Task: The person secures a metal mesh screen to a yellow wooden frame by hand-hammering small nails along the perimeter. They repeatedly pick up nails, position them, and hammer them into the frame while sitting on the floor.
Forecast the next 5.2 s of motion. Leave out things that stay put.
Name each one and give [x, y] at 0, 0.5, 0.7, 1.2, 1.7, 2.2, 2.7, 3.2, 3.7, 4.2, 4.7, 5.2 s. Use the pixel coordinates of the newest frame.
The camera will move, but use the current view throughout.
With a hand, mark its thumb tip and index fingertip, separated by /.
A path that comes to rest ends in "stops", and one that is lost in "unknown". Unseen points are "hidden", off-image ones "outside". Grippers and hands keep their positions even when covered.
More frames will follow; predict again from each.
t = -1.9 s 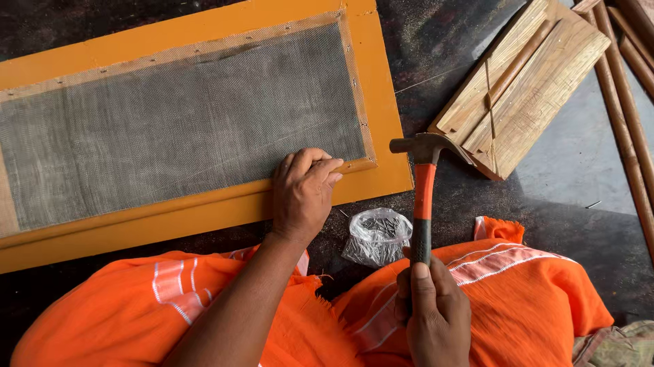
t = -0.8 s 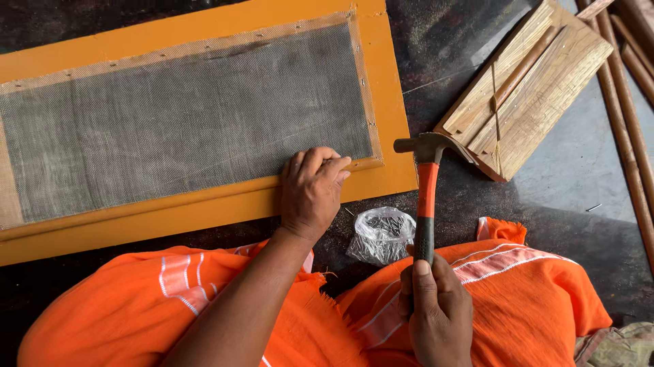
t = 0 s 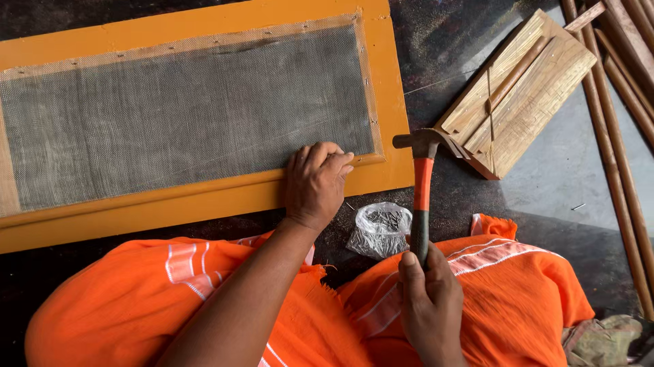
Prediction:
claw hammer with orange and black handle: [422, 194] [411, 203] [383, 198] [378, 201] [397, 197] [390, 198] [422, 200] [470, 195] [448, 185] [381, 176] [131, 172] [7, 217]
left hand: [351, 165]/[350, 156] [347, 163]/[344, 157] [346, 166]/[344, 159] [338, 167]/[343, 161] [338, 166]/[338, 150] [333, 157]/[333, 138] [345, 193]/[348, 142] [348, 175]/[356, 179] [359, 199]/[353, 188] [34, 218]/[31, 214] [28, 223]/[23, 223] [29, 222]/[19, 224]
right hand: [408, 254]/[403, 244] [400, 275]/[418, 239] [387, 263]/[397, 223] [381, 267]/[390, 225] [392, 269]/[409, 223] [387, 261]/[399, 222] [406, 264]/[428, 221] [440, 262]/[470, 222] [429, 245]/[448, 206] [407, 231]/[412, 199] [178, 238]/[167, 186] [66, 247]/[21, 222]

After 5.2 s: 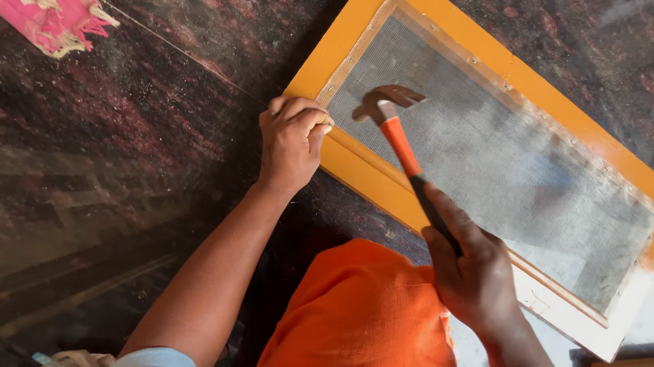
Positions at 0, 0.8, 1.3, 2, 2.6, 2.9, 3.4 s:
claw hammer with orange and black handle: [407, 159] [385, 160] [394, 158] [433, 187] [426, 186] stops
left hand: [329, 127]/[327, 124] [330, 130]/[327, 127] [326, 132]/[326, 129] [312, 130]/[325, 90] [318, 130]/[328, 93] [318, 127]/[326, 93] [320, 126]/[330, 101]
right hand: [429, 232]/[437, 189] [413, 224]/[410, 187] [411, 230]/[407, 191] [448, 259]/[458, 221] [435, 255]/[449, 220] stops

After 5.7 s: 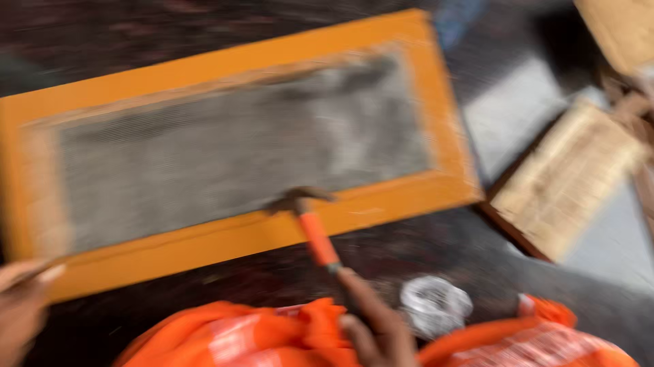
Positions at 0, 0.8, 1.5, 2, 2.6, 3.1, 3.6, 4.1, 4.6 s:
claw hammer with orange and black handle: [321, 248] [272, 192] [147, 226] [153, 232] [138, 231] [134, 239] [183, 224] [493, 260] [511, 245]
left hand: [49, 321]/[53, 306] [33, 265]/[26, 262] [33, 264]/[24, 262] [39, 265]/[25, 264] [39, 267]/[28, 266] [33, 270]/[23, 269] [29, 278]/[23, 279] [349, 307]/[355, 285] [414, 282]/[408, 281]
right hand: [354, 320]/[349, 275] [280, 259]/[285, 237] [173, 255]/[178, 234] [171, 260]/[172, 248] [165, 263]/[173, 250] [172, 269]/[182, 256] [231, 268]/[243, 266] [491, 319]/[469, 318] [504, 299]/[479, 304]

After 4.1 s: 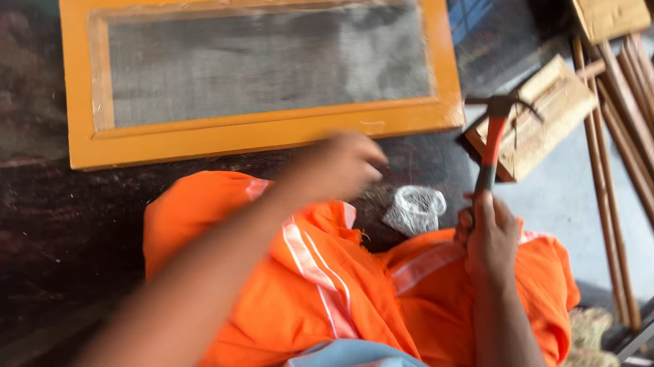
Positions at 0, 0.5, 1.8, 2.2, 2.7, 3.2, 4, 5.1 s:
claw hammer with orange and black handle: [492, 149] [508, 138] [456, 145] [467, 143] [446, 138] [374, 121] [400, 125] [447, 111]
left hand: [371, 178]/[377, 164] [421, 195]/[416, 196] [342, 89]/[342, 81] [342, 91]/[342, 86] [345, 102]/[343, 100] [340, 102]/[340, 101] [331, 106]/[327, 93] [320, 112]/[326, 103]
right hand: [484, 195]/[466, 200] [497, 181]/[476, 188] [451, 185]/[440, 190] [459, 184]/[446, 189] [440, 184]/[429, 187] [381, 174]/[389, 135] [403, 176]/[413, 141] [399, 173]/[411, 136]

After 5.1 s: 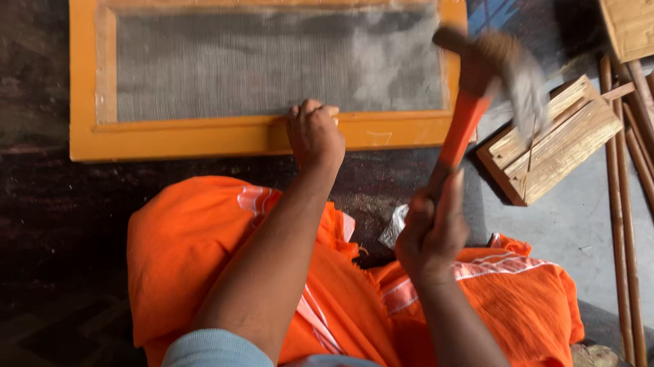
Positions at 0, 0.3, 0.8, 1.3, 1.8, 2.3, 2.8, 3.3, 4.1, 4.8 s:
claw hammer with orange and black handle: [460, 133] [408, 138] [463, 144] [513, 157] [514, 157] [469, 157] [310, 141] [215, 130] [256, 82] [228, 107]
left hand: [328, 124]/[335, 115] [327, 118]/[332, 113] [403, 175]/[401, 177] [432, 213]/[428, 211] [427, 218]/[429, 215] [213, 92]/[215, 90] [202, 113]/[199, 114] [192, 120]/[187, 117] [180, 127]/[171, 103] [177, 121]/[173, 110]
right hand: [405, 195]/[420, 158] [405, 195]/[415, 158] [452, 211]/[469, 176] [493, 208]/[515, 178] [497, 207]/[515, 180] [457, 210]/[476, 179] [327, 205]/[333, 164] [252, 177]/[235, 139] [272, 156]/[268, 109] [271, 172]/[253, 135]

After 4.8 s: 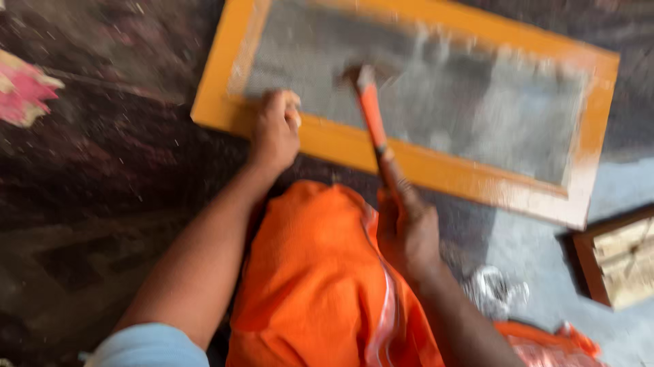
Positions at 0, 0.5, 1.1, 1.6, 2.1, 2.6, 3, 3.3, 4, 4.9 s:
claw hammer with orange and black handle: [375, 126] [467, 217] [638, 275] [631, 271] [613, 265] [560, 249] [491, 210] [456, 179] [442, 172] [542, 190]
left hand: [292, 111]/[294, 101] [324, 128]/[333, 111] [511, 277]/[511, 270] [501, 270]/[490, 273] [494, 231]/[496, 230] [415, 103]/[420, 96] [404, 128]/[404, 125] [400, 131]/[399, 130] [399, 134]/[398, 133] [377, 114]/[388, 108]
right hand: [389, 201]/[392, 162] [466, 274]/[479, 236] [595, 321]/[623, 298] [598, 315]/[619, 292] [587, 309]/[607, 288] [541, 299]/[561, 272] [476, 277]/[500, 239] [448, 246]/[470, 209] [436, 235]/[450, 198] [480, 262]/[530, 233]

